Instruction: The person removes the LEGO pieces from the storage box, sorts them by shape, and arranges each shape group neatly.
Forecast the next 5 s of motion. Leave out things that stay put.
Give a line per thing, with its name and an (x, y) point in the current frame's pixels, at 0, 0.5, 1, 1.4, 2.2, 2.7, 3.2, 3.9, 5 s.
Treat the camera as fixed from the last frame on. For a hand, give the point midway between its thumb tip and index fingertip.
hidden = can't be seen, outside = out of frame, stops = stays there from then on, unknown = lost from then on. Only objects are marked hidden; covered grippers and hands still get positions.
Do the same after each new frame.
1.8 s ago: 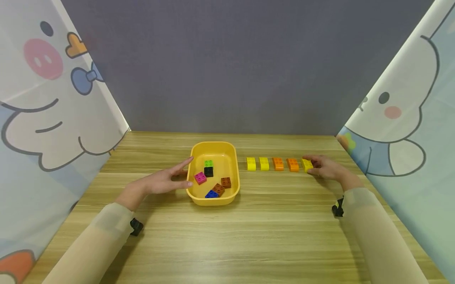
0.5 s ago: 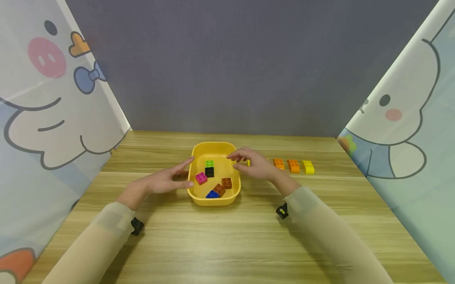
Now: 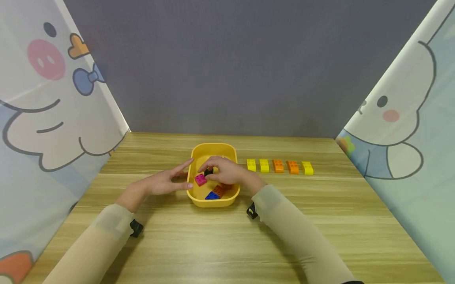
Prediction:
pink square LEGO brick: (200, 180) (203, 182) (205, 184) (207, 169) (252, 176) (253, 179) (253, 179) (253, 179) hidden
right hand: (200, 177) (200, 186) (202, 189) (205, 173) (254, 181) (255, 185) (254, 184) (254, 184) (213, 192)

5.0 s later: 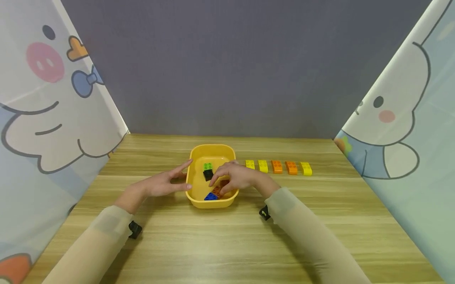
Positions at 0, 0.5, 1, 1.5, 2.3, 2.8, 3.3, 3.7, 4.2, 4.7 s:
brown square LEGO brick: (217, 192) (216, 192) (216, 178) (246, 169) (268, 178) stops
right hand: (212, 193) (213, 194) (213, 182) (244, 172) (268, 180) (268, 181) (269, 181) (270, 175) (242, 169) (206, 189)

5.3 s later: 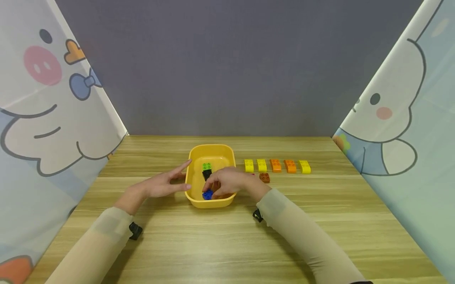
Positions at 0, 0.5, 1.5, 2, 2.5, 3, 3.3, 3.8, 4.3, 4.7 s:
blue square LEGO brick: (208, 195) (209, 177) (265, 166) (279, 174) (280, 178) stops
right hand: (205, 199) (207, 181) (268, 167) (282, 175) (283, 179) (283, 179) (283, 179) (281, 168) (240, 165) (212, 168)

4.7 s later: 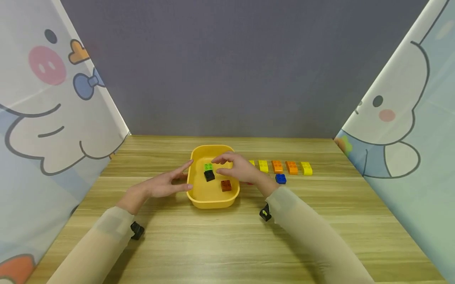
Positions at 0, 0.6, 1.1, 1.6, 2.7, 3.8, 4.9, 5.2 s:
black square LEGO brick: (209, 175) (209, 176) (210, 178) (210, 178) (245, 161) (295, 178) stops
right hand: (213, 168) (208, 177) (208, 180) (208, 181) (246, 163) (300, 178) (300, 179) (298, 168)

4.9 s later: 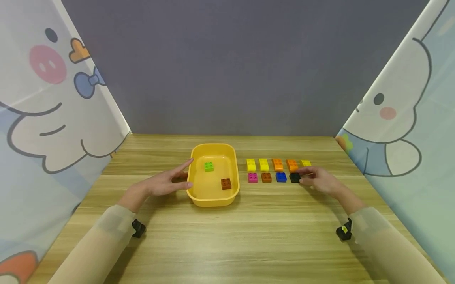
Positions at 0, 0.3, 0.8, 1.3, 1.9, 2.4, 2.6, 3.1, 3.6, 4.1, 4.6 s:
lime green square LEGO brick: (208, 166) (208, 166) (208, 166) (208, 166) (208, 166) (209, 166) (209, 166) (209, 165) (212, 154) (252, 160) (298, 165)
right hand: (301, 178) (299, 167) (244, 161) (208, 160) (206, 163) (207, 166) (207, 167) (206, 167) (211, 156) (254, 162) (302, 167)

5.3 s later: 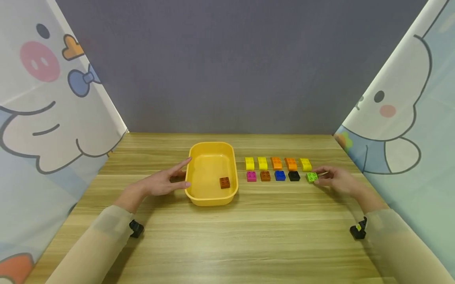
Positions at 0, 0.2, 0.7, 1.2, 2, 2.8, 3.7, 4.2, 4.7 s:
brown square LEGO brick: (225, 182) (225, 182) (225, 182) (225, 182) (225, 182) (225, 183) (219, 180) (222, 168) (241, 170)
right hand: (317, 178) (316, 178) (315, 177) (318, 170) (247, 171) (224, 185) (216, 184) (220, 173) (240, 173)

